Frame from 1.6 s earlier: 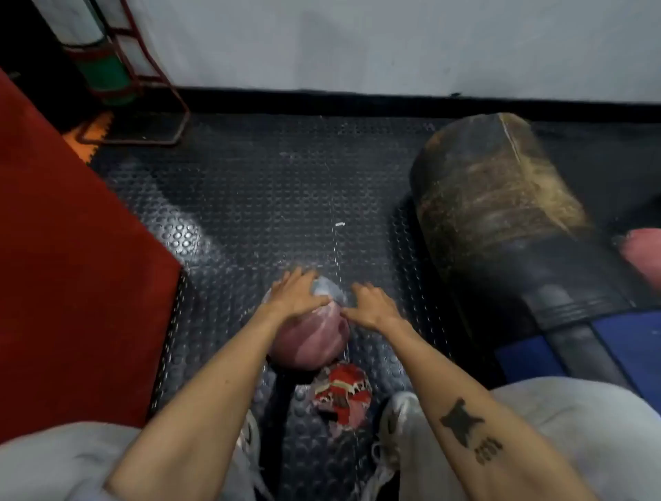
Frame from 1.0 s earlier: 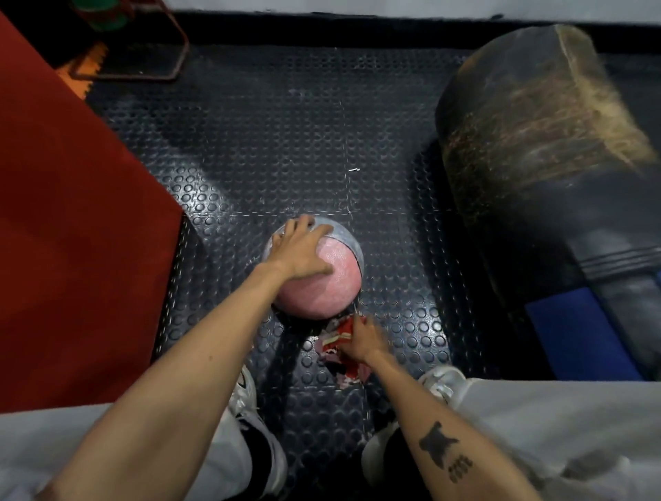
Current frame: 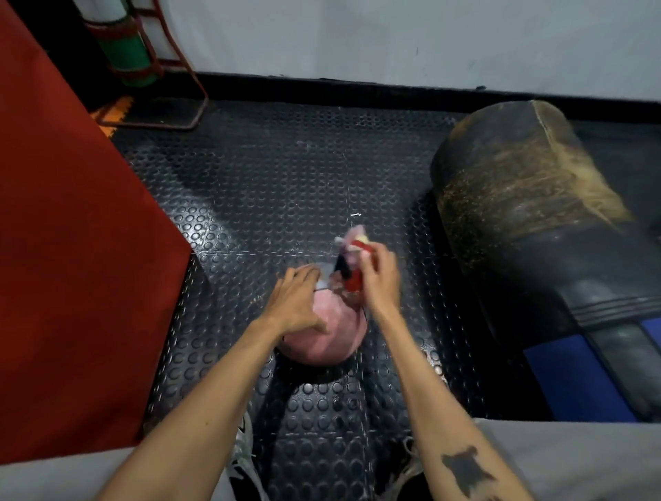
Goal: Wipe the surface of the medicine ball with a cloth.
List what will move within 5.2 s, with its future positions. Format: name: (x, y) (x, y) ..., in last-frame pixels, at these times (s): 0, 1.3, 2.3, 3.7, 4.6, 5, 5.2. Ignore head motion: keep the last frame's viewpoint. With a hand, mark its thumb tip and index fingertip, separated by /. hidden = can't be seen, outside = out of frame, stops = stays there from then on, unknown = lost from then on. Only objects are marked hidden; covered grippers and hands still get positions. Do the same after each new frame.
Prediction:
red and black medicine ball: (322, 316) (329, 316) (332, 317) (336, 355) stops
red patterned cloth: (351, 263) (334, 274) (323, 271) (329, 316) (353, 298) (351, 303) (336, 295)
left hand: (333, 330)/(318, 266) (347, 319)/(315, 270) (337, 305)/(311, 277) (345, 375)/(318, 300) (349, 384)/(312, 306) (347, 377)/(313, 301) (349, 383)/(315, 304)
right hand: (360, 251)/(356, 252) (340, 285)/(336, 273) (325, 289)/(318, 286) (345, 331)/(335, 316) (362, 303)/(352, 295) (357, 314)/(346, 305) (345, 301)/(336, 296)

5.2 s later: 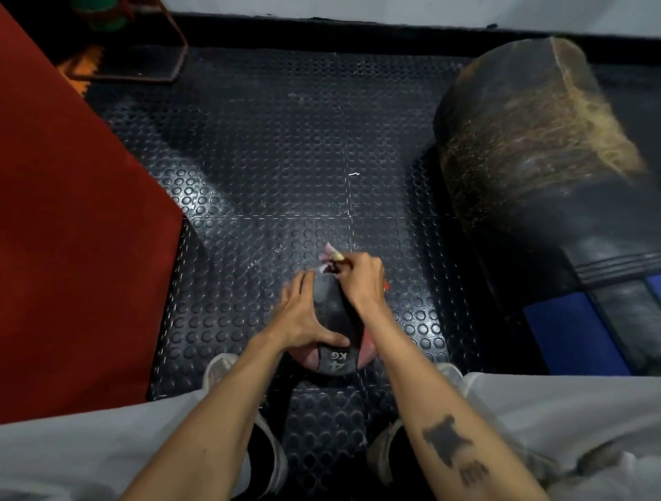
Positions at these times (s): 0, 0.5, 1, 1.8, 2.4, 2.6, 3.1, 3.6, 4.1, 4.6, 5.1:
red and black medicine ball: (333, 320) (337, 321) (332, 324) (328, 321) (329, 323) (330, 322) (331, 321) (329, 326) (328, 332) (298, 336) (317, 316)
red patterned cloth: (334, 258) (339, 284) (333, 296) (313, 277) (310, 274) (345, 258) (319, 266) (303, 281) (383, 292) (312, 269) (339, 262)
left hand: (348, 345)/(312, 269) (348, 335)/(315, 270) (322, 342)/(306, 278) (344, 347)/(299, 275) (345, 349)/(297, 274) (343, 355)/(293, 281) (346, 348)/(297, 273) (341, 356)/(299, 283) (302, 259)/(288, 287) (261, 299)/(286, 332) (300, 301)/(273, 294)
right hand: (343, 264)/(334, 259) (332, 306)/(317, 300) (331, 319)/(316, 308) (325, 289)/(316, 283) (321, 283)/(316, 276) (349, 263)/(352, 261) (326, 275)/(323, 271) (321, 291)/(309, 282) (373, 300)/(372, 292) (295, 280)/(309, 272) (333, 268)/(335, 263)

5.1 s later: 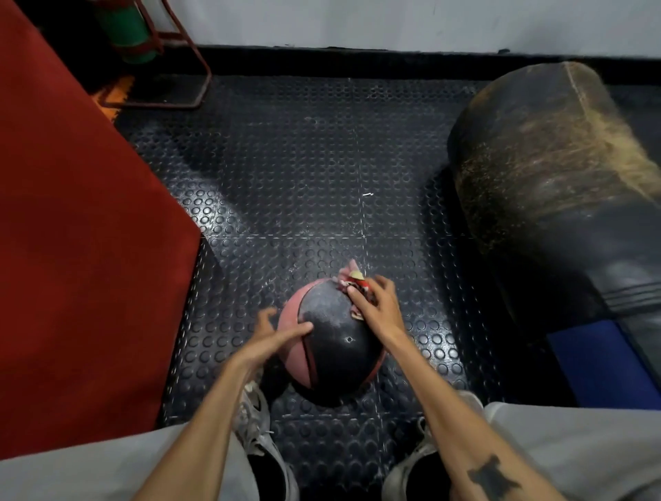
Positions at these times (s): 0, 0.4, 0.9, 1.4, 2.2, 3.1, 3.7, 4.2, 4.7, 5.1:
red and black medicine ball: (332, 339) (334, 345) (332, 342) (322, 340) (324, 338) (322, 345) (328, 337) (329, 350) stops
red patterned cloth: (354, 283) (346, 324) (357, 286) (346, 300) (351, 281) (333, 302) (342, 298) (335, 288) (336, 291) (343, 315)
left hand: (315, 324)/(288, 315) (343, 362)/(314, 290) (336, 350)/(305, 289) (331, 366)/(302, 285) (336, 367)/(309, 284) (337, 371)/(306, 285) (343, 347)/(313, 275) (349, 367)/(318, 283) (349, 370)/(304, 291) (338, 360)/(313, 293)
right hand: (348, 290)/(350, 284) (348, 345)/(337, 322) (363, 297)/(356, 287) (349, 313)/(344, 298) (357, 288)/(349, 281) (338, 305)/(331, 300) (343, 312)/(328, 297) (349, 303)/(338, 290) (351, 305)/(340, 302) (325, 340)/(314, 333)

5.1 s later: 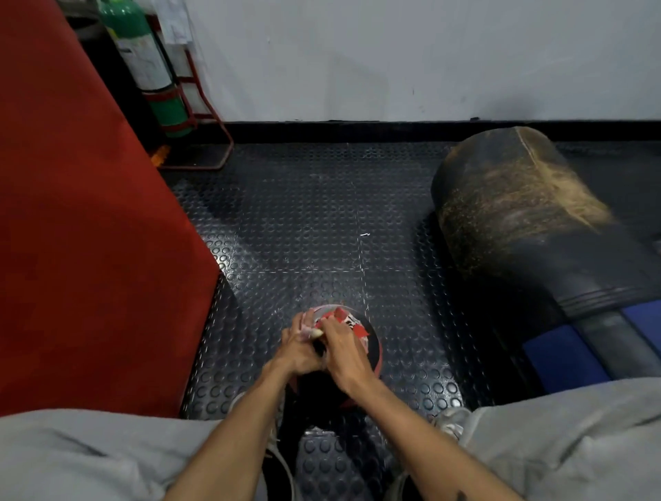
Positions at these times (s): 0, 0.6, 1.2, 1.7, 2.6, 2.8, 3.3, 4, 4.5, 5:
red and black medicine ball: (330, 359) (331, 358) (332, 360) (325, 356) (321, 350) (320, 347) (321, 347) (327, 339) stops
red patterned cloth: (341, 324) (333, 322) (350, 325) (334, 335) (328, 298) (333, 322) (333, 301) (348, 321) (347, 293) (346, 299)
left hand: (338, 365)/(316, 310) (348, 373)/(323, 325) (319, 384)/(313, 310) (323, 372)/(313, 306) (338, 359)/(311, 299) (334, 351)/(312, 296) (340, 349)/(302, 305) (343, 352)/(317, 295) (341, 357)/(315, 298) (344, 351)/(309, 298)
right hand: (326, 346)/(316, 339) (322, 346)/(311, 329) (351, 328)/(348, 322) (343, 342)/(335, 327) (334, 305)/(331, 306) (342, 335)/(332, 322) (339, 311)/(330, 304) (354, 333)/(346, 319) (356, 308)/(348, 303) (348, 312)/(345, 305)

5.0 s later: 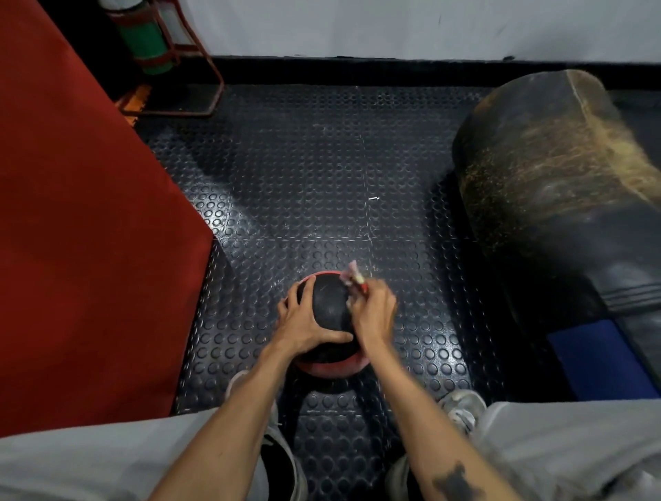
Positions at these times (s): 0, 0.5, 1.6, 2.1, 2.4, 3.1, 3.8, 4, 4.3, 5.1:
red and black medicine ball: (329, 324) (335, 325) (337, 308) (337, 304) (344, 307) (324, 309) (313, 305) (302, 310) (294, 310) (297, 324)
red patterned cloth: (355, 281) (343, 271) (343, 311) (382, 313) (348, 289) (340, 289) (319, 286) (314, 305) (335, 287) (326, 292)
left hand: (351, 340)/(313, 277) (360, 341)/(320, 279) (315, 285)/(309, 264) (330, 281)/(310, 264) (337, 297)/(333, 259) (322, 285)/(305, 259) (292, 274)/(272, 273) (311, 278)/(269, 268) (289, 273)/(258, 276) (323, 332)/(285, 277)
right hand: (356, 295)/(353, 287) (353, 288)/(349, 282) (355, 321)/(343, 300) (382, 324)/(386, 312) (360, 305)/(348, 283) (357, 304)/(345, 284) (328, 310)/(315, 282) (330, 321)/(314, 299) (335, 293)/(334, 279) (333, 305)/(322, 290)

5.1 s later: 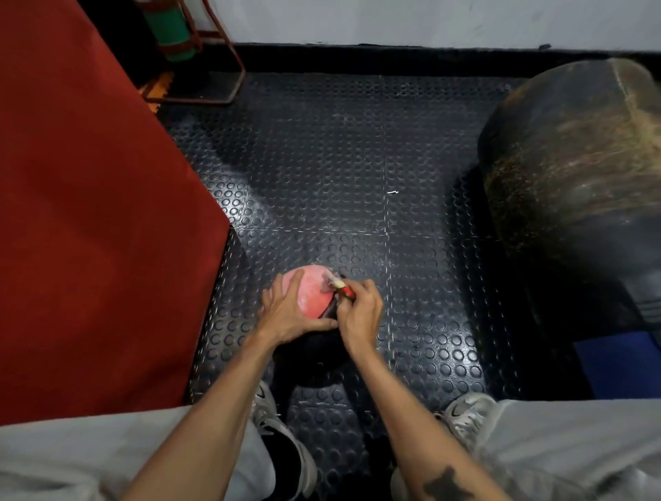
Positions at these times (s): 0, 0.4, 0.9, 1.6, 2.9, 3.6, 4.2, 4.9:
red and black medicine ball: (310, 317) (315, 320) (338, 313) (344, 312) (343, 313) (334, 304) stops
red patterned cloth: (340, 286) (344, 274) (358, 288) (368, 272) (362, 291) (347, 290) (347, 305) (363, 282)
left hand: (336, 326)/(299, 269) (340, 339)/(301, 275) (352, 344)/(311, 273) (371, 340)/(319, 277) (336, 344)/(323, 269) (343, 341)/(310, 264) (308, 348)/(317, 264) (348, 322)/(316, 261)
right hand: (347, 300)/(336, 284) (347, 279)/(341, 282) (369, 299)/(355, 281) (379, 291)/(369, 278) (378, 310)/(365, 279) (361, 305)/(347, 278) (356, 323)/(352, 289) (371, 287)/(371, 270)

